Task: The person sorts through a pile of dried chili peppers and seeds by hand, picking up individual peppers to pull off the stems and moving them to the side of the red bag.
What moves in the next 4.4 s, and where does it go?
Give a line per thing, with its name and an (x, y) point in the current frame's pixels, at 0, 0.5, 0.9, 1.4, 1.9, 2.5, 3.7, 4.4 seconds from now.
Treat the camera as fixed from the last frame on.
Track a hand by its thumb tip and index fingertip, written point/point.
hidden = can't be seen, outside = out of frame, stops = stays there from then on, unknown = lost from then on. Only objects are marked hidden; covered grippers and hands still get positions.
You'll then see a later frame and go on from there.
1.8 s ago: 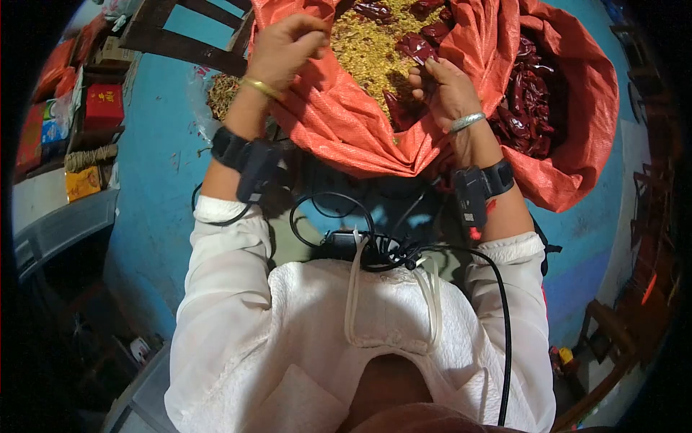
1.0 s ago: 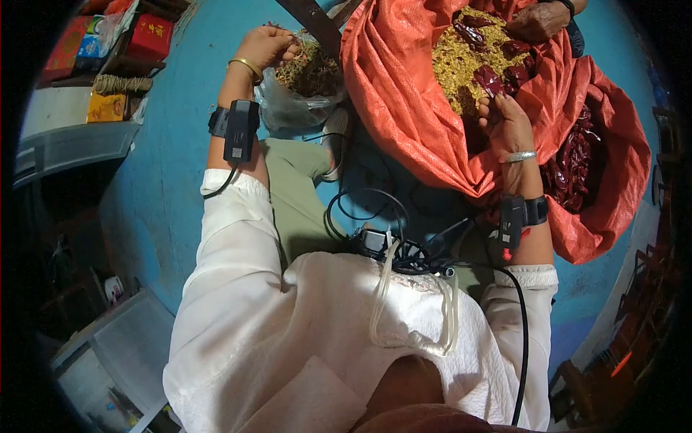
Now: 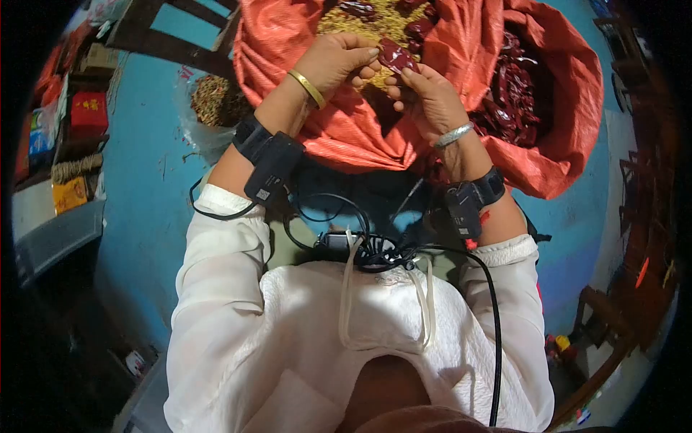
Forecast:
red woven sack with seeds and chilies: (362, 70) (362, 70) (362, 70) (362, 70) (362, 70) (362, 70) (322, 80) (334, 63)
wide dark red dried chili: (397, 56) (471, 91) (513, 76) hidden hidden hidden hidden hidden
left hand: (375, 49)/(378, 51) (462, 90)/(458, 88) (470, 84)/(475, 84) (389, 32)/(394, 30) (360, 35)/(367, 34) (311, 42)/(325, 41) (229, 48)/(224, 30) (210, 34)/(204, 20)
right hand: (406, 68)/(398, 65) (468, 93)/(461, 98) (521, 87)/(515, 89) (489, 81)/(494, 74) (492, 81)/(493, 80) (495, 82)/(501, 83) outside (483, 51)/(485, 39)

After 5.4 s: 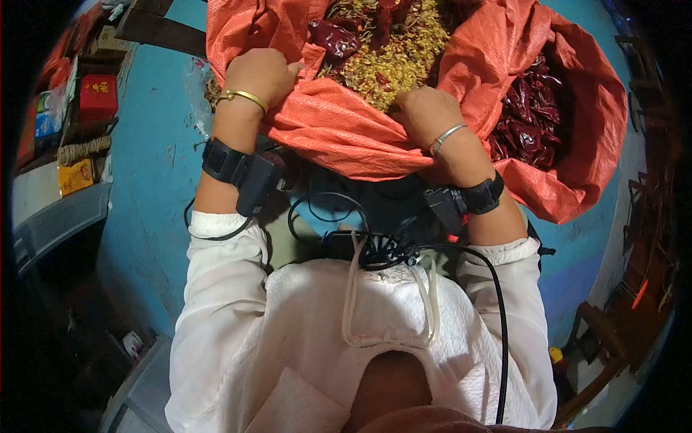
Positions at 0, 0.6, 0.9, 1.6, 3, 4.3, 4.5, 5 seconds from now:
red woven sack with seeds and chilies: (359, 76) (367, 72) (370, 76) (383, 73) stops
left hand: (298, 63)/(276, 71) (312, 52)/(296, 54) (367, 50)/(360, 46) (414, 51)/(421, 50) (398, 39)/(404, 15) (391, 18)/(395, 8) (395, 30)/(393, 22) (394, 26)/(390, 31)
right hand: (403, 108)/(403, 109) (426, 113)/(436, 111) (428, 117)/(435, 110) (448, 69)/(453, 64) (447, 48)/(447, 26) (428, 60)/(426, 50) (428, 55)/(426, 45) (442, 38)/(434, 23)

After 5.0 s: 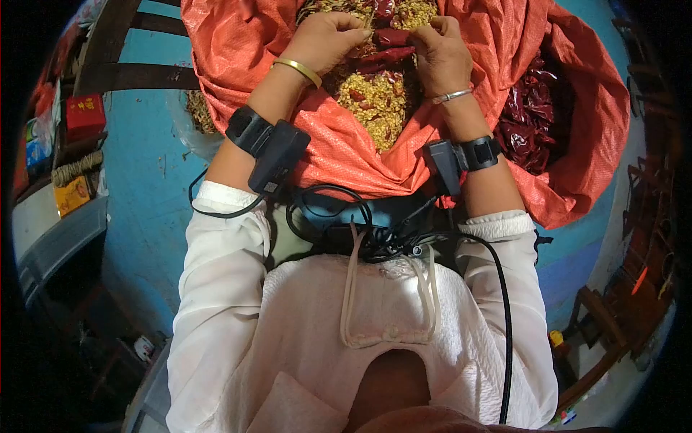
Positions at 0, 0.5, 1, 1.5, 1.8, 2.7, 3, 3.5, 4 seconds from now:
glossy tapered dried chili: (395, 38) (400, 33) (408, 24) stops
small bunch of chili stems: (365, 35) (370, 36) (344, 22) hidden hidden hidden (351, 15) (387, 34) (380, 37)
left hand: (367, 34)/(364, 38) (366, 31)/(369, 37) (342, 16)/(345, 24) (366, 29)/(367, 36) (358, 28)/(354, 30) (309, 12)/(306, 8) (347, 9)/(344, 15) (389, 53)/(387, 57) (383, 58)/(376, 59)
right hand: (422, 40)/(412, 25) (416, 46)/(419, 35) (381, 83)/(377, 71) (407, 92)/(403, 86) (416, 76)/(419, 67) (386, 65)/(388, 47) (389, 54)/(391, 42) (391, 43)/(382, 38) (394, 47)/(387, 40)

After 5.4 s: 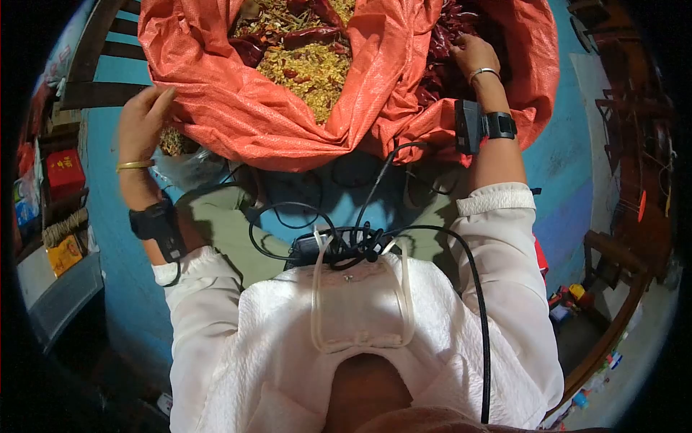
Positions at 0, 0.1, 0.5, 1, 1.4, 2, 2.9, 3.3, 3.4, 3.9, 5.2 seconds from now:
flat dark red dried chili: hidden hidden hidden (468, 10) (324, 18) (278, 19) hidden hidden hidden hidden hidden
small bunch of chili stems: hidden hidden hidden hidden hidden hidden (306, 22) (320, 32) (333, 41) (353, 46) (344, 31)
left hand: (173, 95)/(174, 95) (226, 67)/(233, 67) (265, 34)/(264, 20) (275, 27)/(280, 19) (276, 34)/(263, 37) (267, 14)/(264, 12) (302, 20)/(309, 20) (314, 23)/(320, 26) (329, 36)/(336, 42) (350, 42)/(355, 50) (344, 31)/(351, 35)
right hand: (453, 46)/(458, 40) (437, 43)/(444, 37) (423, 54)/(430, 51) (471, 26)/(477, 22) (340, 23)/(337, 21) (308, 29)/(306, 15) (307, 25)/(304, 33) (448, 21)/(452, 14) (479, 54)/(489, 46) (429, 72)/(438, 51) (472, 42)/(470, 38)

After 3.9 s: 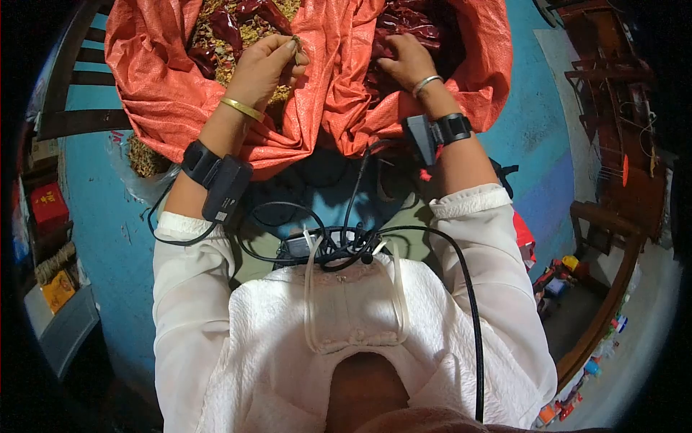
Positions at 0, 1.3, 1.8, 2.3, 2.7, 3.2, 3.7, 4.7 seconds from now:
small bunch of chili stems: (296, 44) (288, 33) (258, 42) (265, 42) (257, 40) (233, 37) (181, 31) hidden
left hand: (293, 41)/(299, 48) (288, 32)/(295, 35) (258, 43)/(267, 41) (263, 45)/(270, 44) (260, 43)/(267, 39) (232, 40)/(241, 35) (177, 28)/(185, 27) (201, 29)/(197, 28)
right hand: (380, 61)/(388, 39) (420, 26)/(419, 22) (285, 10)/outside (420, 24)/(421, 21) (388, 47)/(386, 33) (406, 36)/(399, 30) (413, 31)/(416, 28) (398, 27)/(400, 24)

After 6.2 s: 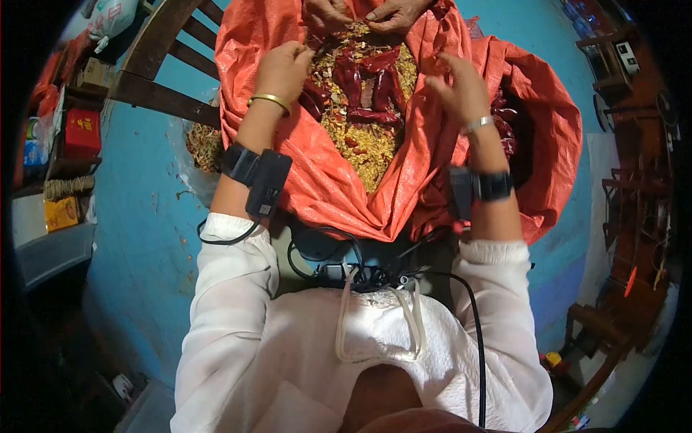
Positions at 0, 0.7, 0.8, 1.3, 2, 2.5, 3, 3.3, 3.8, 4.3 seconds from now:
small bunch of chili stems: hidden (388, 110) (385, 112) (352, 111) hidden hidden hidden hidden hidden hidden
left hand: (309, 50)/(303, 59) (388, 112)/(386, 121) (387, 115)/(384, 124) (349, 118)/(348, 128) (195, 137)/(187, 136) (339, 112)/(333, 107) (346, 104)/(329, 98) (359, 79)/(350, 86) (341, 45)/(349, 57) (379, 70)/(381, 78)
right hand: (421, 78)/(434, 52) (395, 108)/(387, 104) (393, 108)/(386, 107) (380, 131)/(370, 115) (407, 128)/(399, 117) (462, 126)/(458, 115) (425, 122)/(421, 114) (432, 92)/(416, 86) (428, 65)/(417, 64) (441, 77)/(435, 77)

